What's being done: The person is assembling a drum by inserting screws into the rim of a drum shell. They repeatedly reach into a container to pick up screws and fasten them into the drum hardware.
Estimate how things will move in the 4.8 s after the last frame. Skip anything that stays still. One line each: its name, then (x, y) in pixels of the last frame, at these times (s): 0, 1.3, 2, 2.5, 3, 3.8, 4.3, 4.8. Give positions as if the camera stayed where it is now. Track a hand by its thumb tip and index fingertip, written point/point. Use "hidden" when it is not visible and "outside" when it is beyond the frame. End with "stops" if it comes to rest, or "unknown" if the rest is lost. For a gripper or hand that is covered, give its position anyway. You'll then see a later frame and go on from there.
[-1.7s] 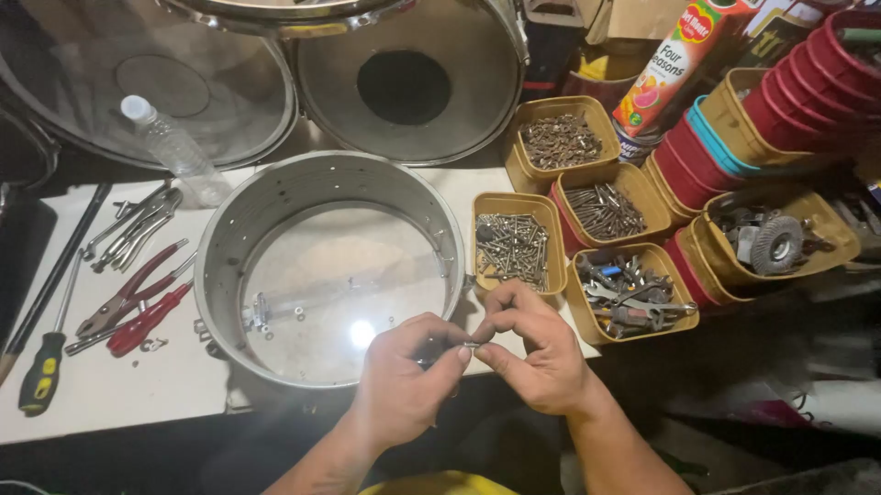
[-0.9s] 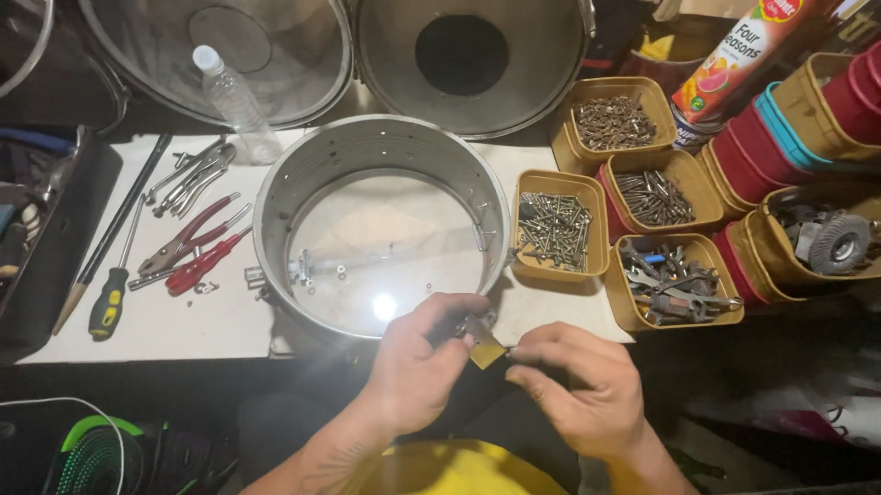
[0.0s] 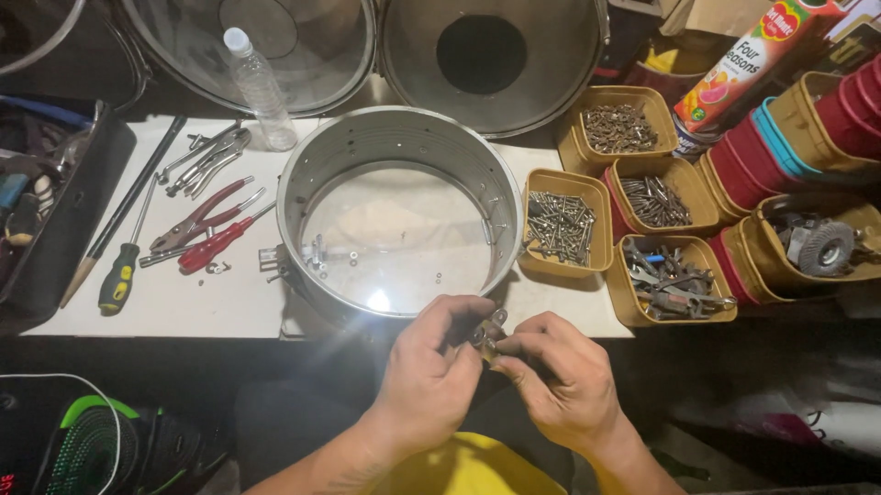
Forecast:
metal drum bracket with flat plate: (487, 334) (373, 255) (398, 246) (396, 248) (394, 248) (395, 249) (393, 267) (391, 288)
left hand: (472, 342)/(489, 310) (358, 261)/(360, 234) (384, 250)/(391, 224) (383, 251)/(388, 225) (380, 255)/(387, 226) (383, 254)/(388, 224) (522, 320)/(512, 327) (472, 295)/(476, 304)
right hand: (500, 359)/(500, 346) (540, 226)/(530, 204) (544, 218)/(537, 194) (535, 200)/(537, 193) (547, 193)/(544, 187) (594, 228)/(620, 210) (526, 330)/(533, 320) (559, 212)/(556, 207)

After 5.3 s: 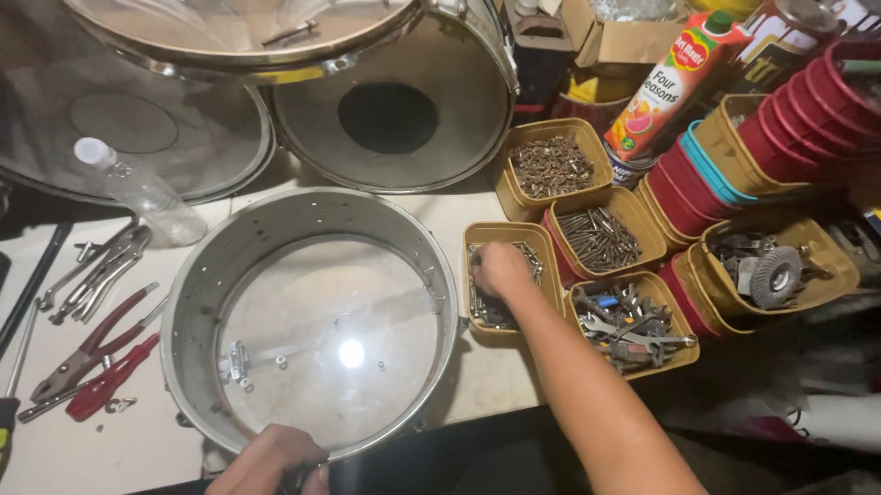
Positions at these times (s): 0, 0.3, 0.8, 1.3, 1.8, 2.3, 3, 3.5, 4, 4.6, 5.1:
metal drum bracket with flat plate: (297, 477) outside hidden hidden hidden hidden hidden (290, 459) (279, 386) (287, 376) (285, 382)
short silver screw: hidden hidden (429, 487) outside outside outside outside (345, 457) (315, 361) (322, 356) (322, 358)
left hand: (320, 458)/(332, 465) (287, 492)/(311, 490) outside outside outside outside outside (330, 436)/(333, 433) (307, 369)/(313, 368) (316, 358)/(324, 357) (314, 361)/(320, 360)
right hand: (474, 273)/(480, 271) (502, 253)/(512, 249) outside/(443, 456) outside outside outside outside (505, 305)/(510, 298) (500, 275)/(483, 264) (480, 260)/(469, 256) (474, 259)/(472, 253)

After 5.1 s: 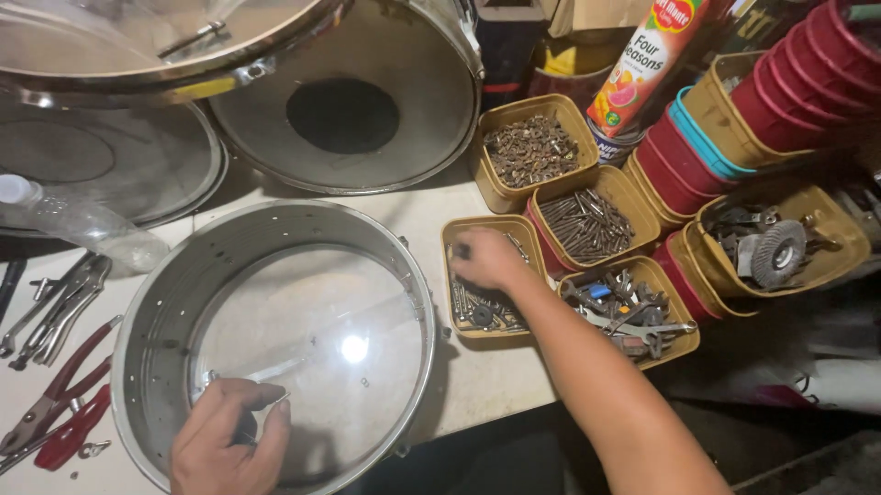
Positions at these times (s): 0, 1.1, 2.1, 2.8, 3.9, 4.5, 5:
metal drum bracket with flat plate: (245, 430) hidden hidden hidden (292, 357) (297, 365) hidden
short silver screw: (285, 397) outside outside hidden hidden hidden hidden
left hand: (277, 402)/(283, 401) outside outside (322, 424)/(330, 414) (308, 351)/(305, 355) (316, 361)/(314, 364) (316, 384)/(313, 384)
right hand: (454, 261)/(453, 253) outside outside (476, 302)/(474, 292) (479, 248)/(466, 241) (489, 262)/(479, 259) (483, 260)/(495, 256)

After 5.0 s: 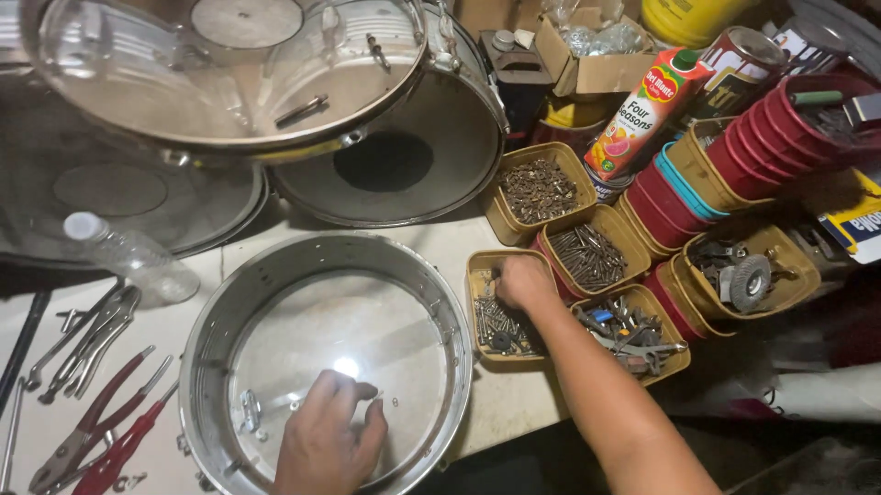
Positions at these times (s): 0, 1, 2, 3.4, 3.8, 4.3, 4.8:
left hand: (377, 403)/(372, 403) (376, 410)/(365, 409) (373, 409)/(369, 401) (382, 420)/(379, 416) stops
right hand: (500, 287)/(510, 284) (490, 271)/(493, 276) (495, 276)/(504, 273) (399, 396)/(391, 377) (401, 400)/(389, 379) stops

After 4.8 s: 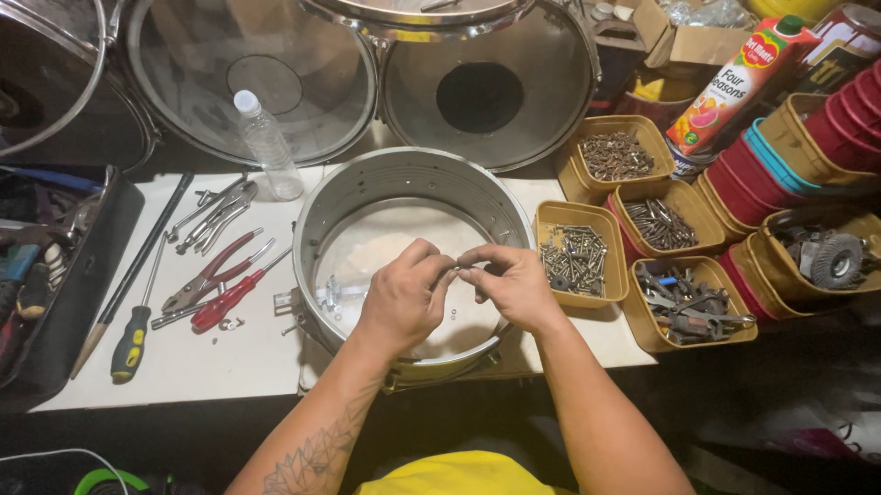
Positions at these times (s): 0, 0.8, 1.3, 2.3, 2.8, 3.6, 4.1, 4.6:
right hand: (463, 275)/(458, 257) (460, 275)/(457, 261) (459, 273)/(453, 266) (461, 271)/(454, 264) (465, 262)/(452, 271) (464, 262)/(450, 266) (465, 259)/(460, 285) (464, 266)/(459, 279)

